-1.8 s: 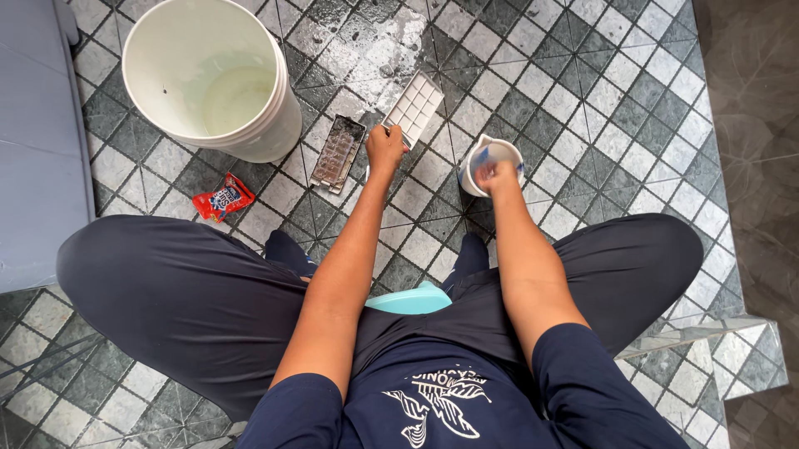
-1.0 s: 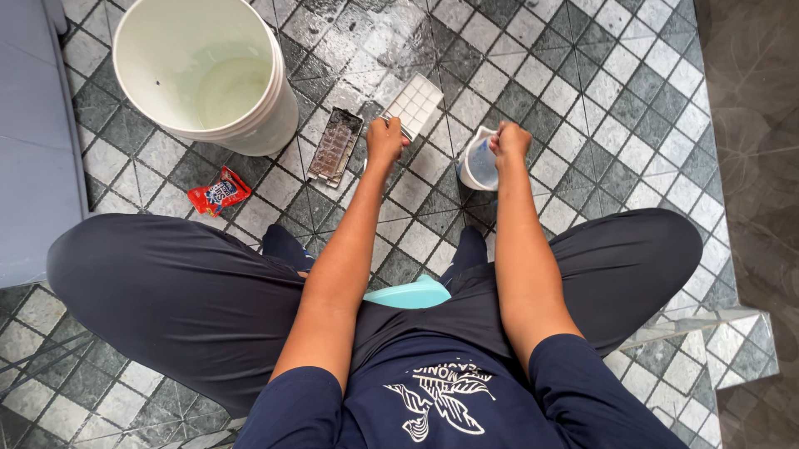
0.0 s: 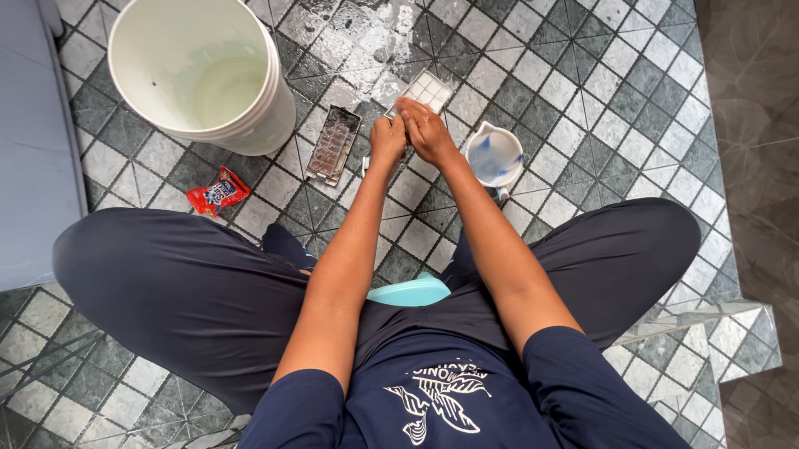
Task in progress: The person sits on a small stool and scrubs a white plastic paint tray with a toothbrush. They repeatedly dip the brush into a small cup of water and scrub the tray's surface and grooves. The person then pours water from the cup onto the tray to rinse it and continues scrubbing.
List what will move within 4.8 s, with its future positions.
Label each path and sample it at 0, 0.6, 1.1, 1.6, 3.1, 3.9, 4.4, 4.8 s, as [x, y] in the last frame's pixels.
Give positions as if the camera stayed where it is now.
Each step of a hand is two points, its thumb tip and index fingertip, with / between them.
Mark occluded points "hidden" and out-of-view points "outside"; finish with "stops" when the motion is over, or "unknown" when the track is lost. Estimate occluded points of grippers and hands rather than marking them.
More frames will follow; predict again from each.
white rectangular plastic tray with a grid side: [422, 99] [410, 94] [425, 81] [413, 94] [433, 38] [423, 81] [418, 77] [427, 66]
left hand: [399, 116]/[402, 133] [396, 106]/[391, 114] [406, 106]/[400, 109] [397, 108]/[396, 118] [368, 53]/[369, 38] [373, 98]/[375, 79] [376, 87]/[371, 78] [377, 81]/[376, 72]
right hand: [409, 108]/[403, 98] [459, 107]/[455, 102] [460, 107]/[458, 106] [470, 106]/[475, 101] [491, 36]/[487, 30] [475, 87]/[465, 70] [459, 81]/[465, 62] [473, 73]/[474, 54]

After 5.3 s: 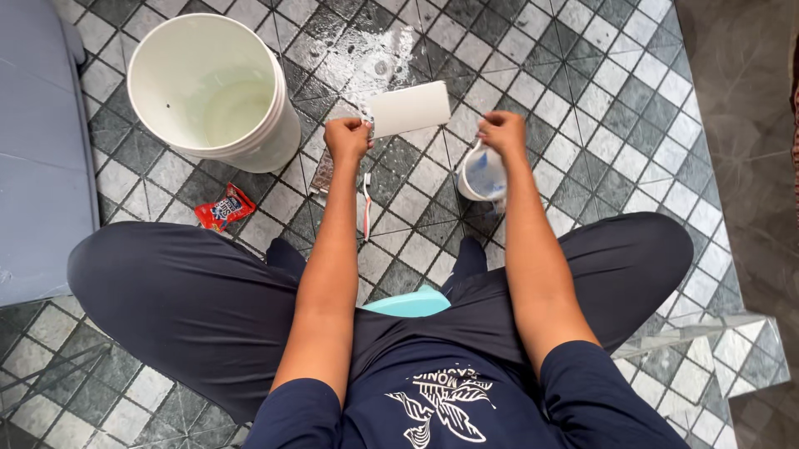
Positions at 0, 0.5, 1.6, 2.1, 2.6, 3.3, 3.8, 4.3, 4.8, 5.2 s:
white rectangular plastic tray with a grid side: [406, 110] [389, 131] [384, 108] [387, 121] [387, 118] [385, 119] [384, 118] [387, 119] [395, 126] [393, 124]
white and blue plastic jug: [486, 173] [467, 177] [419, 116] [405, 112] [414, 106] [425, 100] [440, 92] [465, 122] [424, 117] [445, 118]
left hand: [369, 122]/[368, 125] [366, 145]/[362, 151] [369, 143]/[367, 152] [372, 142]/[368, 149] [372, 143]/[368, 152] [370, 142]/[366, 151] [367, 142]/[362, 152] [370, 139]/[365, 142] [388, 141]/[380, 137] [389, 143]/[392, 142]
right hand: [478, 121]/[483, 113] [496, 172]/[491, 157] [476, 84]/[461, 48] [458, 81]/[435, 50] [464, 71]/[441, 45] [471, 68]/[450, 41] [491, 72]/[485, 31] [506, 99]/[499, 66] [470, 91]/[457, 59] [489, 89]/[474, 59]

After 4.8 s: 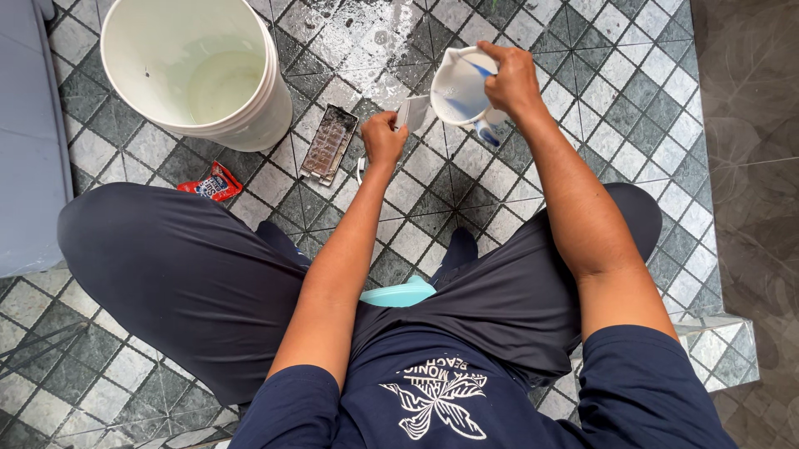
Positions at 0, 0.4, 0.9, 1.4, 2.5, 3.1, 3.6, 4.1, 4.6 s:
white rectangular plastic tray with a grid side: [413, 112] [412, 110] [412, 102] [408, 110] [408, 111] [420, 132] [418, 120] [416, 130] [423, 127]
white and blue plastic jug: [466, 89] [491, 88] [469, 96] [462, 106] [463, 99] [456, 104] [462, 98] [475, 89] [460, 94]
right hand: [493, 77]/[482, 46] [514, 75]/[501, 45] [493, 84]/[477, 53] [484, 91]/[459, 65] [485, 85]/[465, 55] [482, 84]/[454, 56] [488, 77]/[463, 50] [504, 70]/[486, 40] [488, 77]/[467, 48]

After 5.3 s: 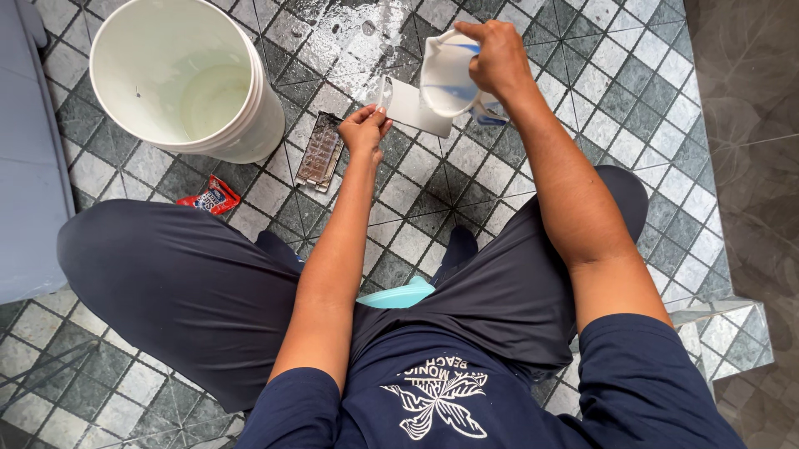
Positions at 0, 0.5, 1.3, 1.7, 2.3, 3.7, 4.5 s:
white rectangular plastic tray with a grid side: [415, 107] [407, 105] [381, 97] [392, 96] [402, 131] [418, 107] [409, 125]
white and blue plastic jug: [454, 76] [470, 75] [475, 66] [444, 89] [468, 97] [514, 154] [516, 158]
left hand: [382, 109]/[379, 108] [374, 109]/[369, 109] [376, 113]/[374, 109] [390, 132]/[399, 131] [397, 149]/[399, 154] [403, 128]/[401, 123] [400, 138]/[397, 134]
right hand: [483, 54]/[459, 25] [496, 51]/[473, 22] [504, 48]/[486, 17] [467, 65]/[442, 42] [491, 85]/[474, 56] [538, 160]/[536, 139] [538, 168]/[532, 166]

